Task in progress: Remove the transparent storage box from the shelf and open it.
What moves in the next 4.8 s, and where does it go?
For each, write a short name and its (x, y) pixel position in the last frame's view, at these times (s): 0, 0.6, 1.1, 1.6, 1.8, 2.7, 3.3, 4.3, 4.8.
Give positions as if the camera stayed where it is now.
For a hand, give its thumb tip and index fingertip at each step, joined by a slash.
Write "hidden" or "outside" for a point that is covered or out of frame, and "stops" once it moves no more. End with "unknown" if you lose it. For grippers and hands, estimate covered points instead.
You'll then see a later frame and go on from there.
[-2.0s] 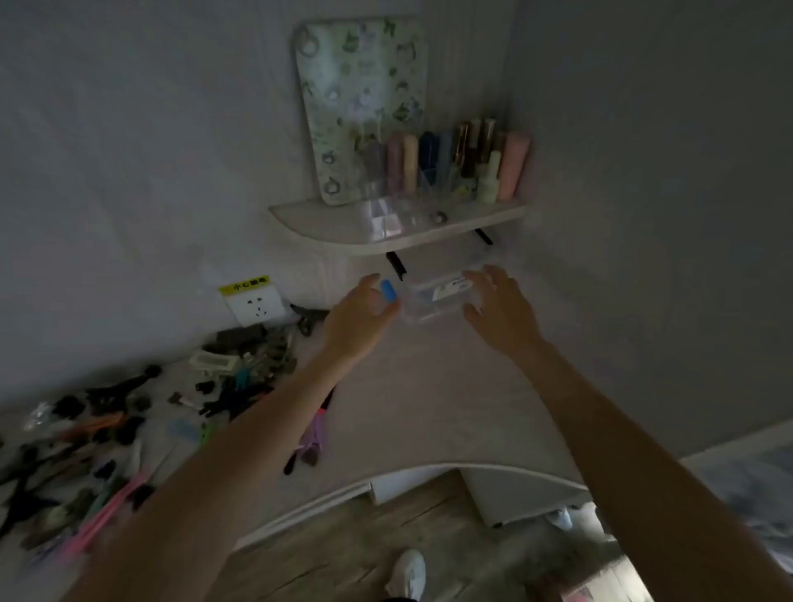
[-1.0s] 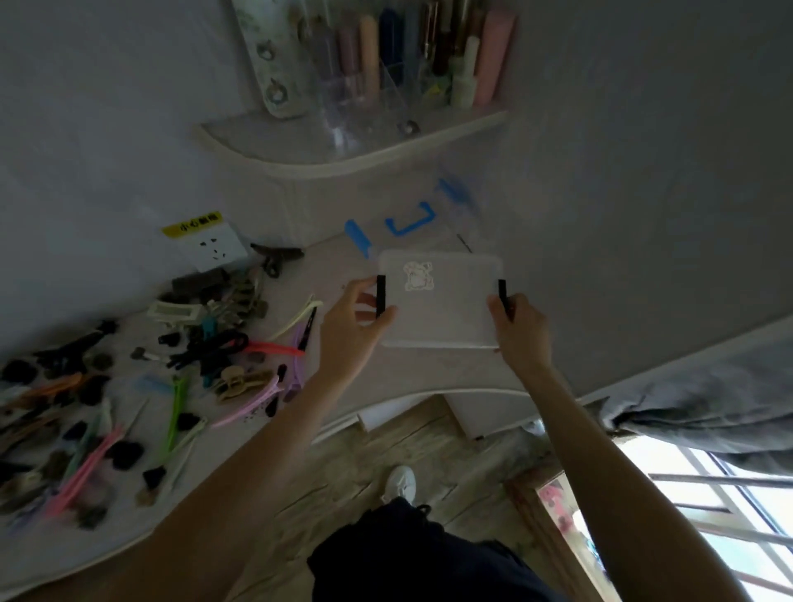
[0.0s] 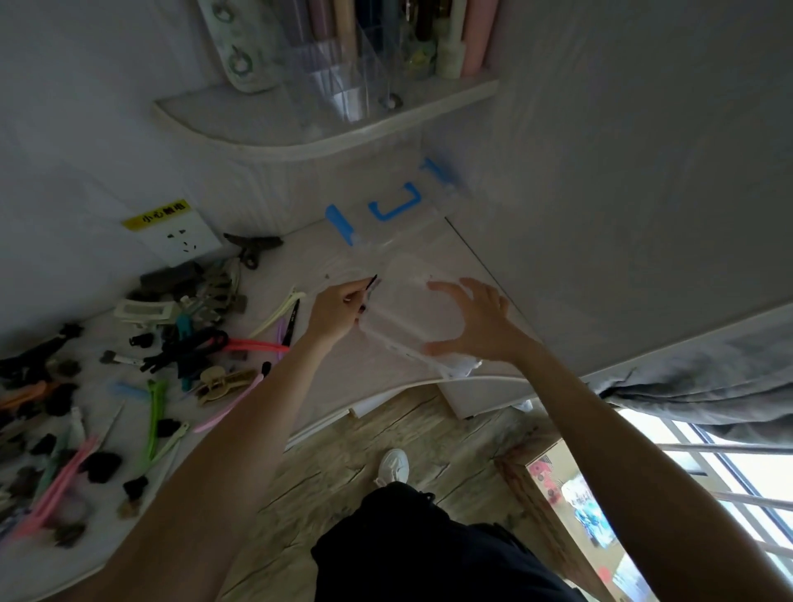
clear box with black latches: (419, 317) (456, 322) (486, 315) (481, 324) stops
clear box with blue latches: (394, 215) (394, 215) (394, 215) (394, 215) (378, 229) (365, 248) (358, 236) (393, 234) (397, 237)
clear lid with blue handle: (394, 202) (394, 202) (394, 202) (394, 202) (383, 220) (370, 237) (440, 201) (476, 203) (481, 208)
left hand: (361, 290)/(367, 281) (422, 314)/(399, 280) (459, 293)/(434, 264) (356, 215)/(322, 225) (338, 229)/(325, 233) (304, 258)/(313, 256) (302, 255)/(311, 252) (357, 263)/(331, 239) (361, 261)/(321, 237)
right hand: (417, 349)/(429, 279) (491, 305)/(496, 288) (519, 280)/(505, 260) (411, 250)/(403, 214) (411, 233)/(410, 222) (399, 268)/(391, 254) (446, 211)/(443, 197) (463, 238)/(464, 213) (436, 262)/(445, 240)

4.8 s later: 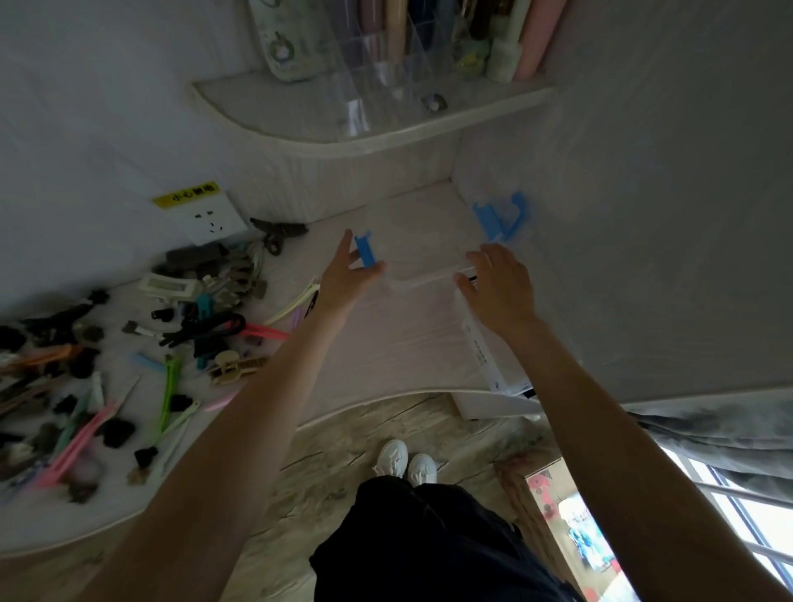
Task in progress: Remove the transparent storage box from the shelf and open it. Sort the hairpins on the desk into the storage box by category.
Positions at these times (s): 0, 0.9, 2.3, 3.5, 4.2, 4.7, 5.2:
clear box with blue latches: (424, 241) (430, 243) (430, 243) (430, 243) (430, 243) (430, 243) (417, 255)
dark brown rectangular claw clip: (195, 257) (195, 257) (195, 257) (125, 257) (404, 213) (407, 253) (396, 270)
olive wavy claw clip: (238, 278) (238, 278) (238, 278) (227, 314) (461, 223) (423, 256) (407, 264)
left hand: (384, 262)/(347, 232) (157, 467)/(79, 447) (126, 374)/(116, 346) (116, 266)/(98, 248) (411, 219)/(399, 183) (407, 252)/(398, 235) (377, 271)/(359, 239)
right hand: (460, 272)/(472, 248) (234, 411)/(259, 319) (184, 313)/(184, 287) (209, 315)/(234, 309) (464, 216)/(472, 201) (418, 248)/(421, 250) (415, 245)/(401, 227)

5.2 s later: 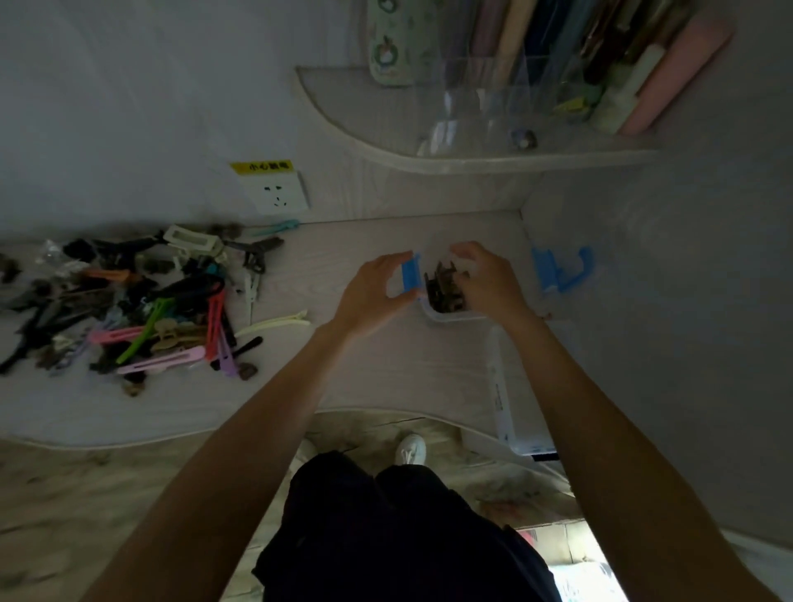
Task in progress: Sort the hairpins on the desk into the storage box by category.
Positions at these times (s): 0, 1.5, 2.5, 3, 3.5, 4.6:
olive wavy claw clip: (449, 288) (394, 273) hidden hidden hidden hidden
black looped claw clip: (186, 289) (174, 259) (490, 269) (481, 278) (474, 272) (474, 272)
dark gray claw clip: (256, 252) (255, 233) (511, 269) (502, 282) hidden hidden
left hand: (417, 287)/(408, 250) (175, 280)/(164, 247) (489, 262)/(478, 262) (481, 277)/(460, 284) (440, 264)/(452, 263) (175, 332)/(170, 296)
right hand: (462, 271)/(453, 248) (245, 252)/(265, 221) (523, 264)/(515, 276) (522, 265)/(514, 267) (464, 247)/(458, 240) (192, 251)/(198, 233)

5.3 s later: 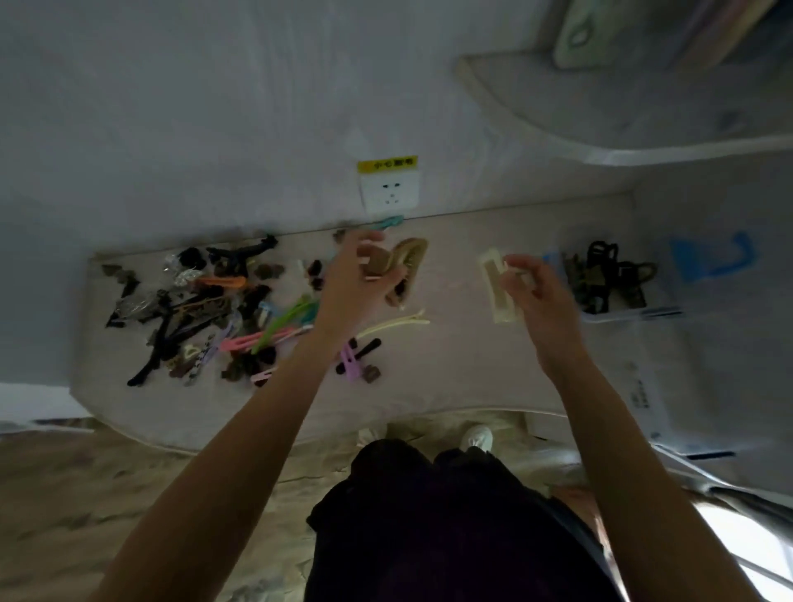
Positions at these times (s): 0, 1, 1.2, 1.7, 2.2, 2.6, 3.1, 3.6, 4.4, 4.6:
tan claw clip: (401, 267) (580, 283) (586, 283) (584, 284) stops
cream rectangular claw clip: (499, 285) (626, 267) (643, 262) (597, 273) stops
silver metal claw clip: (139, 307) (139, 307) (139, 307) (139, 307) (139, 307) (139, 307) (156, 301) (139, 294) (488, 254) (611, 229)
large black toothed claw clip: (240, 254) (240, 254) (240, 254) (240, 254) (240, 254) (240, 254) (228, 254) (262, 257) (566, 279) (686, 257)
left hand: (402, 266)/(384, 244) (576, 279)/(572, 255) (580, 277)/(576, 254) (580, 274)/(570, 267) (407, 275)/(412, 267) (213, 326)/(195, 300) (150, 311)/(135, 285) (146, 305)/(121, 286) (502, 248)/(482, 240) (630, 241)/(600, 232)
right hand: (504, 273)/(503, 262) (627, 261)/(638, 245) (637, 268)/(650, 252) (618, 272)/(610, 257) (478, 274)/(460, 262) (294, 328)/(288, 303) (234, 292)/(221, 263) (247, 275)/(249, 245) (570, 267)/(587, 246) (704, 249)/(721, 226)

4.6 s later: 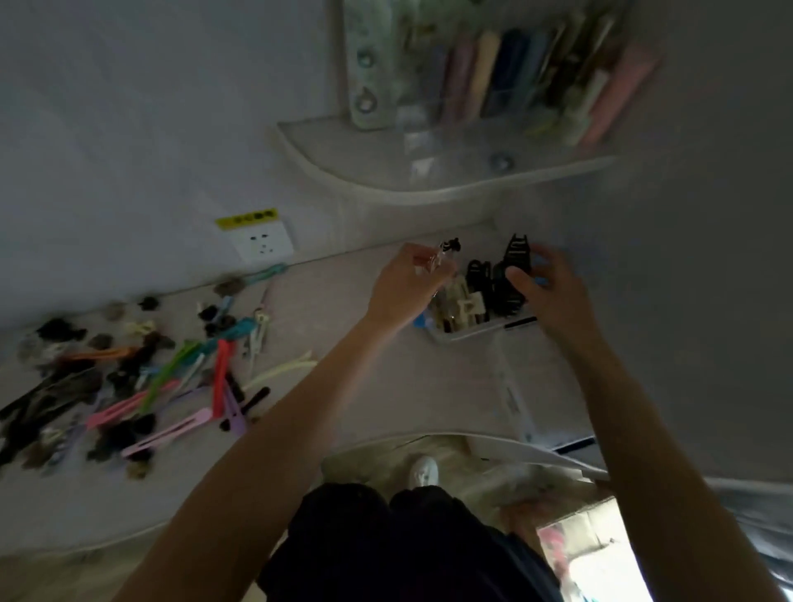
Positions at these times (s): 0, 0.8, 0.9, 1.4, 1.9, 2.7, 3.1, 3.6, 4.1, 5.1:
cream rectangular claw clip: (458, 305) (474, 304) (475, 304) (485, 303) (458, 306) (472, 308) (479, 309) stops
silver metal claw clip: (442, 257) (506, 296) (508, 294) hidden hidden hidden hidden hidden hidden hidden
large black toothed claw clip: (512, 273) (504, 265) (491, 257) (470, 274) stops
long light pink hair clip: (169, 432) (169, 432) (169, 432) (169, 432) (169, 432) (169, 432) (169, 432) (191, 411) (178, 358) (209, 392)
long green hair clip: (167, 375) (167, 375) (167, 375) (167, 375) (167, 375) (167, 375) (167, 375) (167, 375) (194, 356) (217, 407)
long purple hair clip: (234, 411) (234, 411) (234, 411) (234, 411) (234, 411) (234, 411) (234, 411) (234, 411) (234, 411) (247, 367)
long cream hair clip: (280, 370) (280, 370) (280, 370) (280, 370) (280, 370) (280, 370) (280, 370) (278, 371) (280, 371) (242, 351)
left hand: (455, 266)/(436, 260) (499, 304)/(493, 295) (489, 307)/(486, 299) (463, 306)/(477, 293) (443, 309)/(442, 304) (376, 296)/(382, 289) (181, 442)/(169, 405) (180, 423)/(182, 411) (179, 374)/(171, 358) (201, 416)/(187, 394)
right hand: (512, 265)/(527, 244) (523, 257)/(519, 255) (517, 248)/(508, 249) (499, 270)/(485, 257) (473, 312)/(478, 306) (432, 288)/(425, 289) (279, 387)/(267, 367) (285, 368)/(290, 360) (287, 373)/(291, 355) (245, 381)/(262, 358)

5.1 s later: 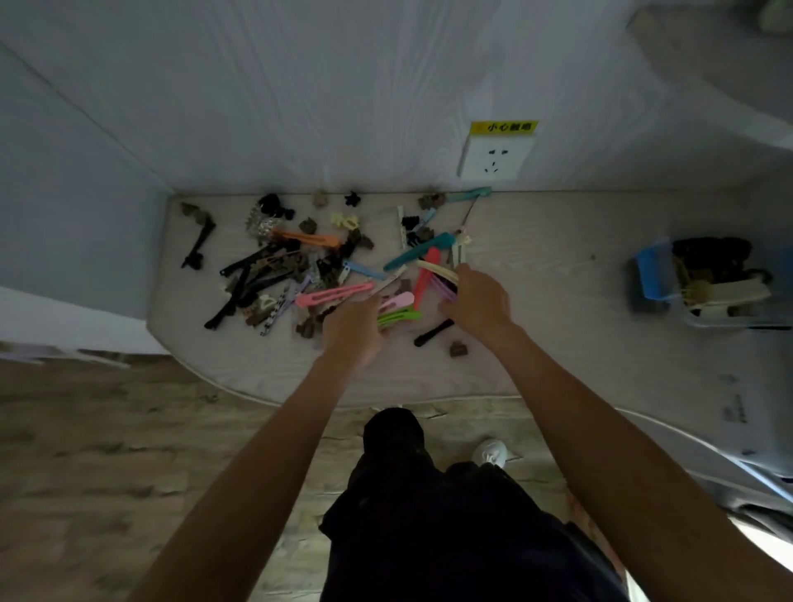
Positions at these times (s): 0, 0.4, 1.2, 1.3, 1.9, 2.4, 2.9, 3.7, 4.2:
clear box with black latches: (758, 403) (758, 403) (758, 403) (758, 403) (749, 400) (756, 374) (755, 399) stops
long light pink hair clip: (395, 302) (405, 272) (492, 280) (552, 304) (747, 333) (750, 363) (752, 390) stops
long green hair clip: (399, 318) (410, 286) (495, 295) (555, 323) (745, 350) (787, 401) (778, 399) stops
long red hair clip: (424, 276) (429, 279) (517, 272) (582, 310) (752, 346) (732, 356) (733, 378) stops
long purple hair clip: (444, 288) (464, 288) (695, 345) (771, 389) (747, 431) hidden hidden hidden hidden
long cream hair clip: (439, 271) (469, 277) (698, 347) (767, 386) hidden hidden hidden hidden hidden
slim black hair clip: (432, 333) (432, 333) (432, 333) (432, 333) (432, 333) (432, 333) (432, 333) (441, 291) hidden
slim white hair clip: (461, 251) (461, 251) (461, 251) (461, 251) (461, 251) (461, 251) (461, 251) (506, 280) (449, 276)
left hand: (395, 323)/(380, 298) (412, 288)/(396, 285) (508, 316)/(499, 318) (565, 341)/(566, 334) (790, 385)/(775, 379) outside (459, 328)/(454, 309) (428, 295)/(434, 286) (383, 316)/(368, 286)
right hand: (441, 302)/(456, 282) (467, 303)/(486, 296) (674, 372)/(699, 385) (746, 406)/(774, 423) outside/(792, 414) outside (555, 318)/(549, 293) (510, 293)/(515, 279) (448, 279)/(445, 257)

